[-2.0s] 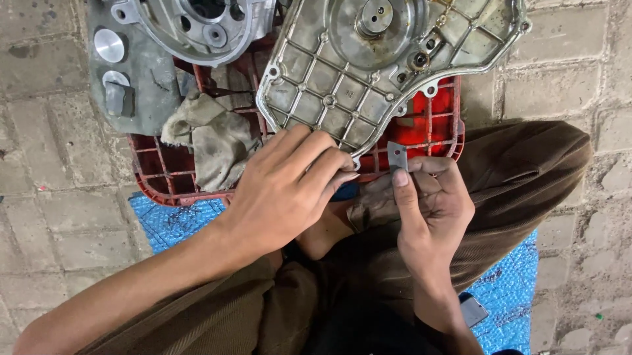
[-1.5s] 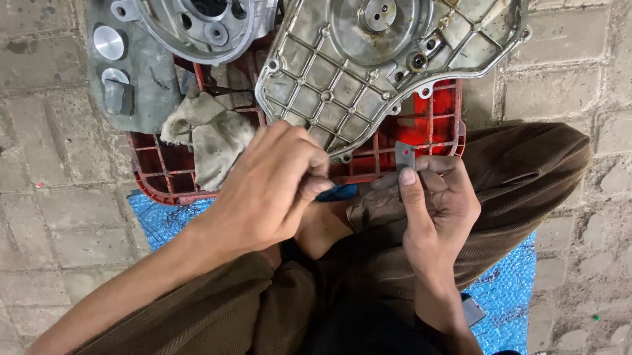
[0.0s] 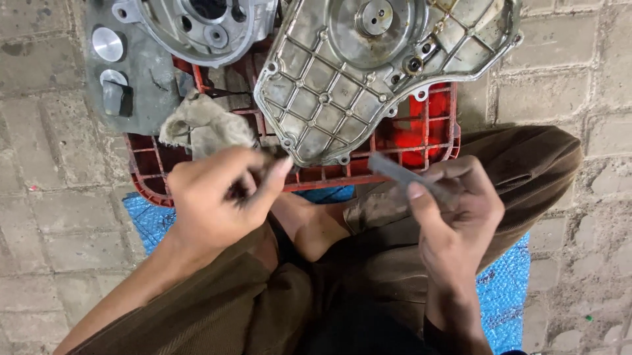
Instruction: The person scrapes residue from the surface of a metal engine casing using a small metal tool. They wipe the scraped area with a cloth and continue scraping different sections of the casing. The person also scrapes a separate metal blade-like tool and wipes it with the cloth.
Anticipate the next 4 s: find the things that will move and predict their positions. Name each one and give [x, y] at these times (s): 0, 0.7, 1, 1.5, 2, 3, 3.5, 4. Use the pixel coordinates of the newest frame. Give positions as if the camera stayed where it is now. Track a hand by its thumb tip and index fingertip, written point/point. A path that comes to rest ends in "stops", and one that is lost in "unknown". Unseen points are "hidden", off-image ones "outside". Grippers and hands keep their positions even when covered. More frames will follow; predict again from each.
small flat metal scraper blade: [410, 179] [382, 172] [389, 176] [392, 171] [391, 166] [378, 147] [392, 149] [363, 148]
left hand: [284, 160]/[269, 174] [287, 171]/[285, 154] [297, 173]/[290, 154] [299, 171]/[291, 161] [297, 172]/[289, 163] [298, 174]/[288, 163] stops
right hand: [412, 188]/[429, 180] [381, 180]/[403, 157] [384, 170]/[390, 159] [386, 162]/[386, 156] [373, 156]/[383, 172] [370, 141]/[378, 141] [373, 142]/[381, 141] [361, 139]/[378, 132]

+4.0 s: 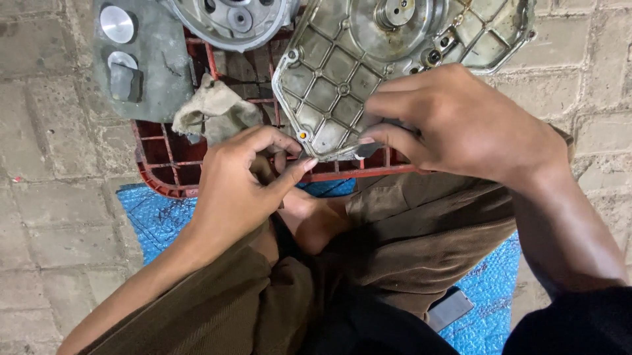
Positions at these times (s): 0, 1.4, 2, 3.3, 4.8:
small flat metal scraper blade: [375, 146] [421, 133] [412, 127] [437, 120] [434, 107]
ribbed metal engine casing cover: [386, 48] [378, 52] [371, 50] [389, 53] [382, 60]
dirty beige cloth rag: [217, 112] [217, 112] [222, 123] [229, 117] [229, 117]
left hand: [305, 169]/[295, 156] [343, 149]/[349, 147] [237, 143]/[239, 142] [321, 182]/[298, 168] [323, 178]/[297, 173]
right hand: [373, 137]/[390, 131] [416, 126]/[427, 124] [405, 128]/[418, 119] [441, 129]/[444, 114] [432, 113]/[455, 121]

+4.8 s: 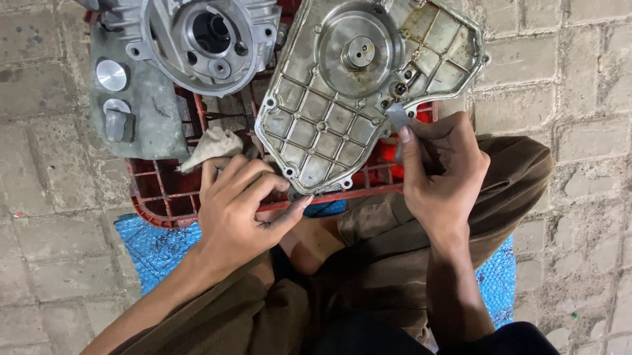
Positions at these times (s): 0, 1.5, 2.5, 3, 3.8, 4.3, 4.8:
small flat metal scraper blade: [404, 128] [384, 176] [389, 185] [376, 194] [385, 191] [408, 182] [383, 186]
left hand: [306, 198]/[282, 195] [307, 196]/[283, 192] [312, 196]/[284, 194] [308, 200]/[281, 193] [310, 200]/[280, 196] [334, 183]/[330, 168] [336, 171]/[333, 160]
right hand: [403, 133]/[423, 141] [378, 174]/[392, 179] [386, 183]/[398, 172] [370, 189]/[382, 192] [381, 186]/[391, 189] [406, 178]/[423, 183] [379, 184]/[393, 185]

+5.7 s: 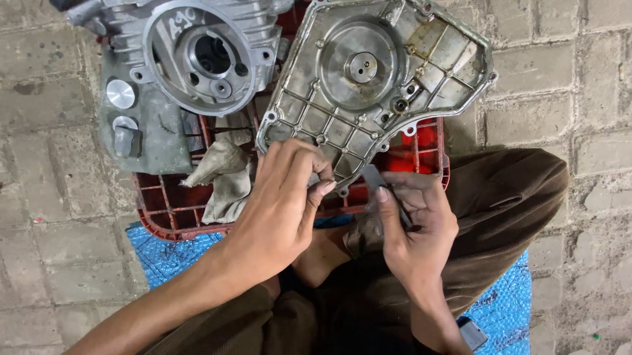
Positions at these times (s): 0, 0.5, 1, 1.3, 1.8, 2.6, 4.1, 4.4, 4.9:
small flat metal scraper blade: [385, 195] [374, 214] [348, 214] [334, 221] [339, 214] [373, 205] [382, 195] [371, 197] [372, 195]
left hand: [327, 186]/[325, 178] [321, 180]/[325, 175] [328, 182]/[332, 172] [333, 182]/[334, 174] [333, 181]/[337, 170] [338, 184]/[341, 151] [335, 184]/[322, 168] [331, 183]/[319, 165] [329, 184]/[313, 169]
right hand: [383, 193]/[394, 177] [366, 215]/[372, 203] [338, 209]/[352, 207] [320, 218]/[334, 216] [326, 210]/[337, 215] [365, 197]/[372, 188] [369, 191]/[385, 166] [372, 200]/[375, 197] [367, 182]/[360, 192]

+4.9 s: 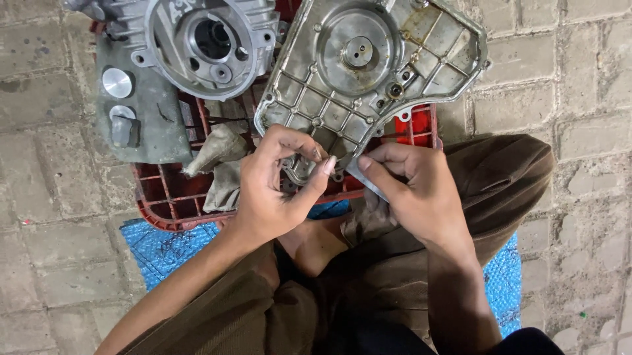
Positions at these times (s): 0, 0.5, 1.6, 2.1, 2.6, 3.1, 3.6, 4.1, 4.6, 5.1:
small flat metal scraper blade: [369, 179] [375, 174] [393, 153] [381, 156] [398, 132] [387, 149] [391, 141] [392, 139] [399, 133] [397, 134]
left hand: [328, 168]/[313, 152] [329, 172]/[316, 154] [323, 176]/[304, 160] [318, 175]/[298, 158] [315, 174]/[295, 159] [313, 176]/[290, 162] stops
right hand: [364, 167]/[358, 177] [370, 160]/[366, 171] [390, 143]/[391, 152] [375, 145]/[379, 163] [395, 122]/[397, 133] [385, 139]/[385, 159] [391, 125]/[389, 140] [393, 126]/[392, 142] [401, 119]/[398, 129] [396, 121]/[396, 134]

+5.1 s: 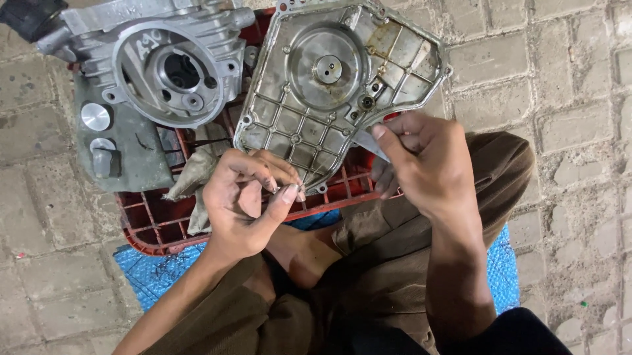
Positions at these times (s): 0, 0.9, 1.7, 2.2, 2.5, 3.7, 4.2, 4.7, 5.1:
small flat metal scraper blade: [375, 146] [415, 136] [399, 135] [399, 140] [397, 141] [359, 162] [384, 177] [378, 218] [357, 209]
dirty beige cloth rag: [196, 178] [196, 178] [197, 194] [192, 197] stops
left hand: [291, 191]/[266, 182] [289, 208]/[267, 195] [185, 183]/[176, 162] [190, 156]/[180, 145] [198, 183]/[190, 151] [272, 211]/[268, 199] [302, 213]/[297, 222] [293, 205]/[291, 223] [306, 216]/[295, 225]
right hand: [373, 133]/[375, 146] [416, 140]/[421, 132] [404, 142]/[408, 140] [404, 147]/[411, 142] [401, 149]/[410, 144] [363, 167]/[367, 160] [392, 178]/[395, 154] [380, 219]/[387, 222] [360, 215]/[366, 204]

